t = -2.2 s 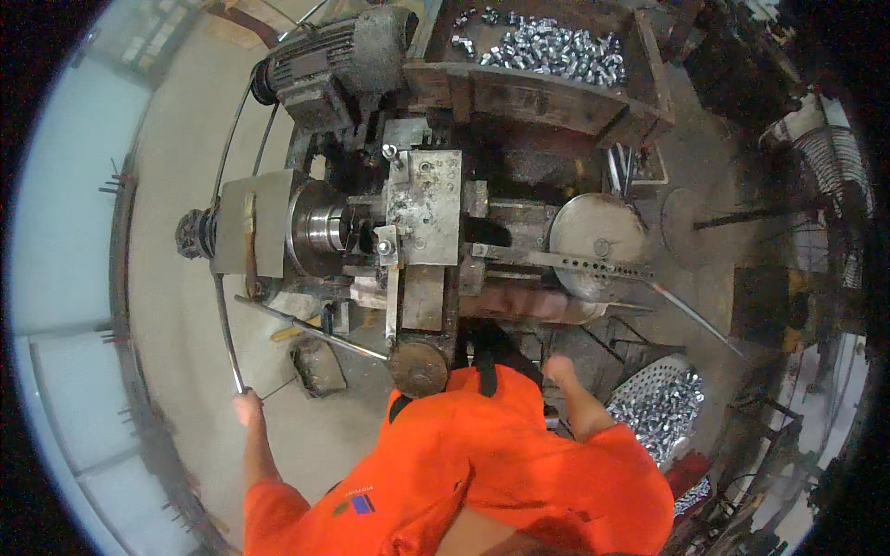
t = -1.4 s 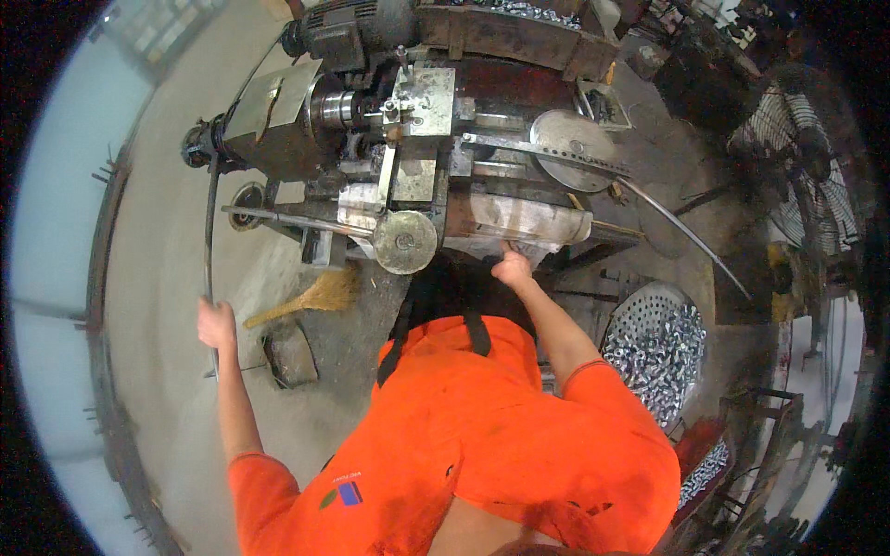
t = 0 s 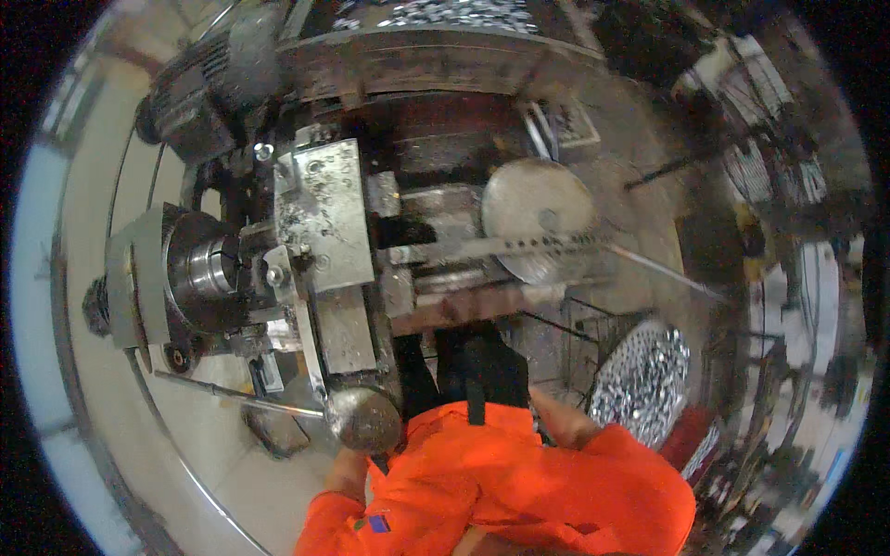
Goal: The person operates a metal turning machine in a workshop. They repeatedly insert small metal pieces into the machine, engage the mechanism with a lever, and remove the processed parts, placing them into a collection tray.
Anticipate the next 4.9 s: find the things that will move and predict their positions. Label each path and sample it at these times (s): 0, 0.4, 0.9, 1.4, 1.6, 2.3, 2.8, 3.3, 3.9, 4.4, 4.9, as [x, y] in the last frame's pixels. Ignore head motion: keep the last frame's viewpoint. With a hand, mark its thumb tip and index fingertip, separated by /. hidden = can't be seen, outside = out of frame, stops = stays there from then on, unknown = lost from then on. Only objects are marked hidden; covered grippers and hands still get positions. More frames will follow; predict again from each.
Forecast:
long steel clamping lever: [146, 389] [146, 389] [146, 389] [146, 389] [146, 389] [146, 389] [146, 389] [158, 426] [137, 389] stops
steel feed lever with large disc: [661, 268] [661, 268] [661, 268] [661, 268] [661, 268] [661, 268] [661, 268] [661, 268] [661, 268] [661, 268] [635, 263]
steel tool carriage block: [327, 215] [327, 215] [327, 215] [327, 215] [327, 215] [327, 215] [327, 215] [327, 215] [327, 215] [327, 215] [328, 193]
small shiny metal piece: hidden hidden hidden [653, 325] [509, 345] [291, 381] [257, 238] [249, 236] [255, 246] stops
left hand: [371, 422]/[370, 421] [356, 404]/[356, 401] [347, 394]/[347, 389] [332, 464]/[327, 442] [340, 431]/[349, 407] [290, 388]/[295, 385] [208, 504]/[194, 493] [213, 488]/[212, 488] [182, 438]/[172, 429] [253, 377]/[246, 371] [191, 380]/[202, 374]
right hand: [509, 382]/[510, 387] [543, 359]/[538, 350] [638, 358]/[643, 354] [643, 334]/[643, 322] [543, 384]/[517, 361] [343, 418]/[302, 407] [271, 255]/[273, 241] [248, 248]/[263, 236] [289, 284]/[285, 266] [620, 254]/[618, 229] [658, 300]/[667, 294]

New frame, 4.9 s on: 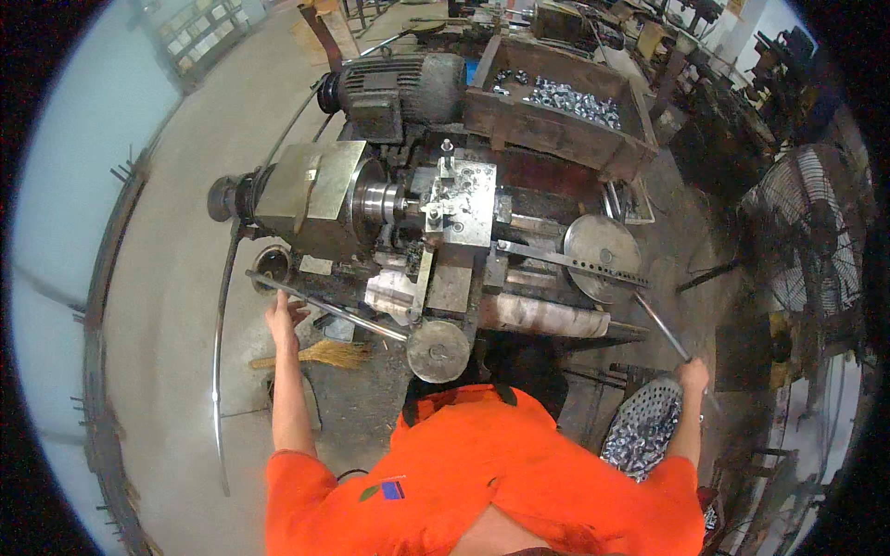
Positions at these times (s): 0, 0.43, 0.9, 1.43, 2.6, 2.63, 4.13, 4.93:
long steel clamping lever: [227, 271] [227, 271] [227, 271] [227, 271] [227, 271] [227, 271] [244, 242] [235, 236]
steel feed lever with large disc: [667, 334] [621, 363] [614, 360] [688, 321] stops
small shiny metal piece: [412, 206] [412, 206] [412, 206] [412, 206] [412, 206] [412, 206] [486, 117] hidden
left hand: [282, 288]/[289, 293] [299, 288]/[296, 289] [302, 285]/[306, 288] [300, 281]/[307, 284] [307, 323]/[300, 317] [293, 322]/[287, 315] [256, 339]/[254, 339] [241, 317]/[246, 319]
right hand: [681, 368]/[690, 366] [617, 419]/[622, 420] [604, 422]/[610, 419] [691, 331]/[709, 320] [500, 232]/[493, 211] [482, 228]/[474, 207] [488, 152]/[487, 132] [670, 415]/[675, 417]

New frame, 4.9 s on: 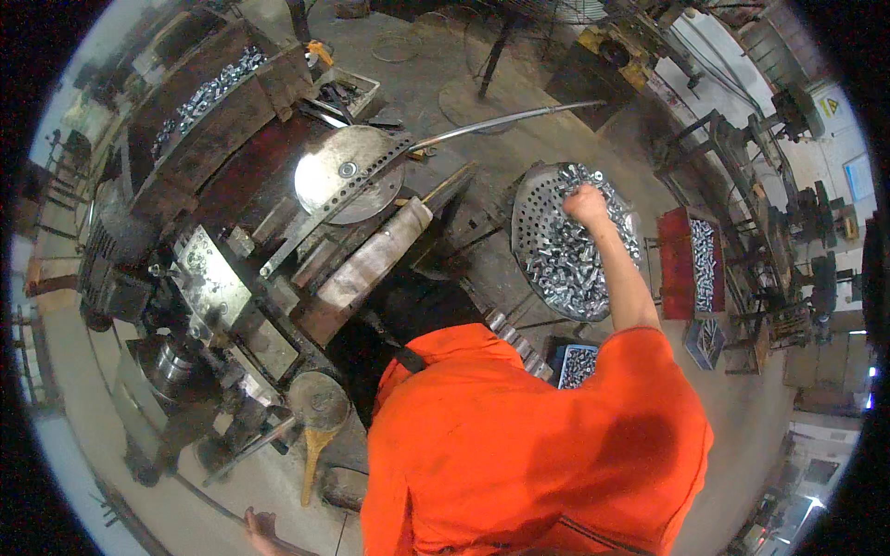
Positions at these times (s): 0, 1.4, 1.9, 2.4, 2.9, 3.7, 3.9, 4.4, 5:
long steel clamping lever: [174, 477] [203, 511] [206, 517] [199, 521] [190, 516] stops
steel feed lever with large disc: [494, 121] [494, 121] [494, 121] [494, 121] [494, 121] [479, 186] [467, 209] [465, 212] [484, 126]
steel tool carriage block: [211, 278] [211, 278] [211, 278] [211, 278] [211, 278] [216, 278] [210, 283] [204, 297] [206, 285]
small shiny metal piece: [569, 196] [186, 338] [180, 333] [181, 336] [190, 337] stops
left hand: [242, 512]/[246, 507] [293, 529]/[292, 538] [298, 531]/[296, 538] outside [296, 441]/[283, 442] [221, 459]/[231, 460] [223, 455]/[228, 456] [226, 459]/[231, 461] [260, 455]/[263, 459]
right hand: [568, 201]/[575, 197] [206, 334]/[200, 332] [178, 331]/[183, 324] [177, 335]/[182, 326] [337, 185]/[328, 181] [515, 208]/[518, 198] [504, 241]/[507, 235] [502, 239]/[507, 226] [466, 169]/[464, 131]

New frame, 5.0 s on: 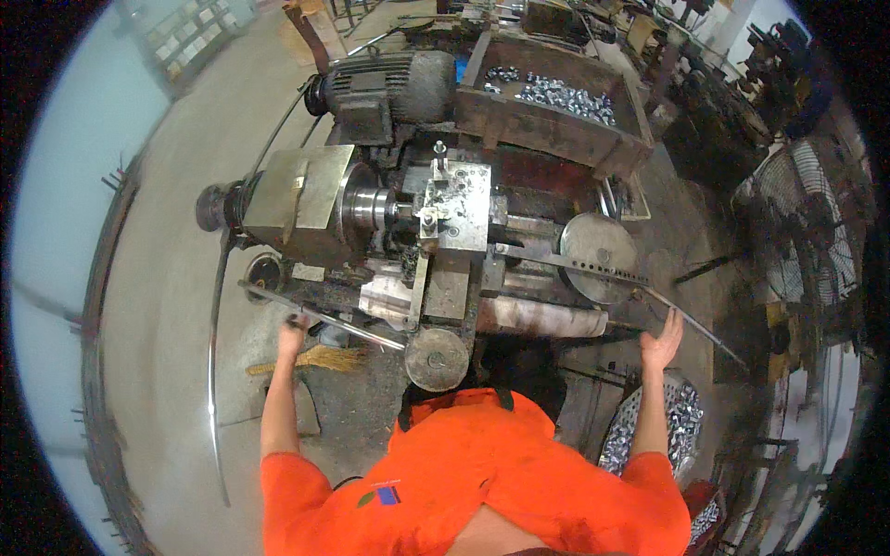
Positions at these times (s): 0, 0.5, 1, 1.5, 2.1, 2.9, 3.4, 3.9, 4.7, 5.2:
long steel clamping lever: [220, 278] [220, 278] [220, 278] [244, 272] [244, 247] [232, 250] [232, 250] [242, 262] [242, 294] [215, 290]
small shiny metal piece: hidden hidden hidden hidden hidden hidden [647, 412] [638, 286] [404, 206] [409, 200]
left hand: [306, 316]/[301, 319] [349, 334]/[337, 332] [285, 321]/[279, 311] [256, 371]/[247, 380] [257, 342]/[256, 340] [237, 330]/[242, 329] [238, 332]/[240, 329] [252, 344]/[250, 342] [269, 391]/[260, 395] [199, 374]/[195, 373]
right hand: [650, 332]/[674, 309] [632, 345]/[637, 333] [490, 232]/[484, 211] [401, 233]/[404, 220] [555, 150]/[556, 116] [653, 417]/[659, 417] [651, 412]/[652, 412] [644, 324]/[631, 300] [407, 218]/[414, 213] [409, 203]/[420, 204]

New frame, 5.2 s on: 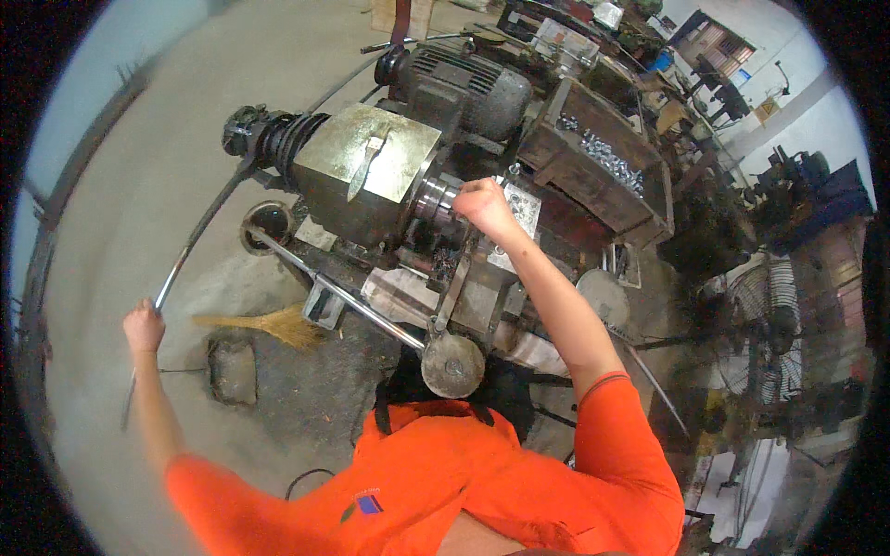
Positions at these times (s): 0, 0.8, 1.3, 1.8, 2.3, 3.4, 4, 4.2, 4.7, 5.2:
long steel clamping lever: [204, 222] [236, 219] [236, 219] [236, 219] [236, 219] [236, 219] [236, 219] [236, 219] [211, 269] [222, 300]
steel feed lever with large disc: [651, 381] [660, 389] [620, 391] [589, 404] [605, 392] [671, 414] [676, 399] stops
left hand: [152, 313]/[147, 311] [299, 299]/[294, 293] [283, 244]/[285, 254] [298, 250]/[298, 257] [290, 249]/[290, 261] [345, 286]/[340, 279] [270, 276]/[269, 269] [178, 267]/[173, 258] [203, 322]/[200, 343] [246, 347]/[232, 359]
right hand: [459, 206]/[466, 210] [641, 359]/[646, 349] [619, 421]/[628, 419] [575, 440]/[575, 443] [604, 430]/[610, 426] [625, 376]/[640, 372] [595, 304]/[601, 280] [500, 238]/[493, 214] [456, 223]/[462, 217] [460, 218]/[466, 214]

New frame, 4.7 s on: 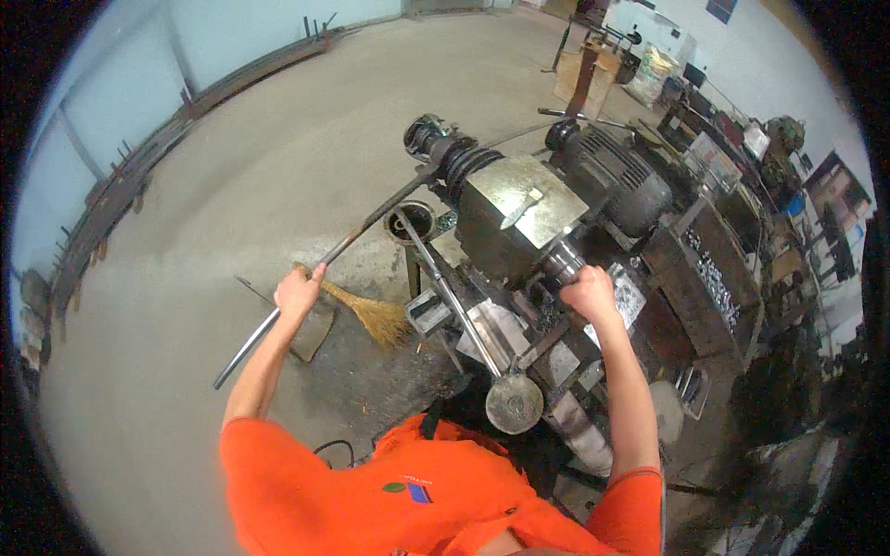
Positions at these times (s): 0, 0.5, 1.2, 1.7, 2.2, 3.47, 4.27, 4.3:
long steel clamping lever: [364, 227] [361, 254] [404, 206] [423, 200] [418, 194] [418, 194] [402, 216] [402, 214]
small shiny metal piece: [576, 278] [584, 279] [662, 298] hidden hidden hidden hidden hidden
small shiny metal piece: hidden hidden hidden hidden hidden [611, 540] [574, 278] [575, 276]
left hand: [325, 265]/[309, 280] [352, 304]/[332, 307] [362, 271]/[358, 270] [362, 259]/[359, 259] [367, 240]/[367, 235] [359, 237]/[359, 239] [332, 313]/[322, 298] [333, 311]/[323, 298]
right hand: [571, 290]/[578, 288] [576, 288]/[582, 287] [664, 313]/[669, 314] [704, 370]/[714, 350] outside [615, 554]/[607, 542] [577, 293]/[579, 286] [575, 293]/[578, 285]

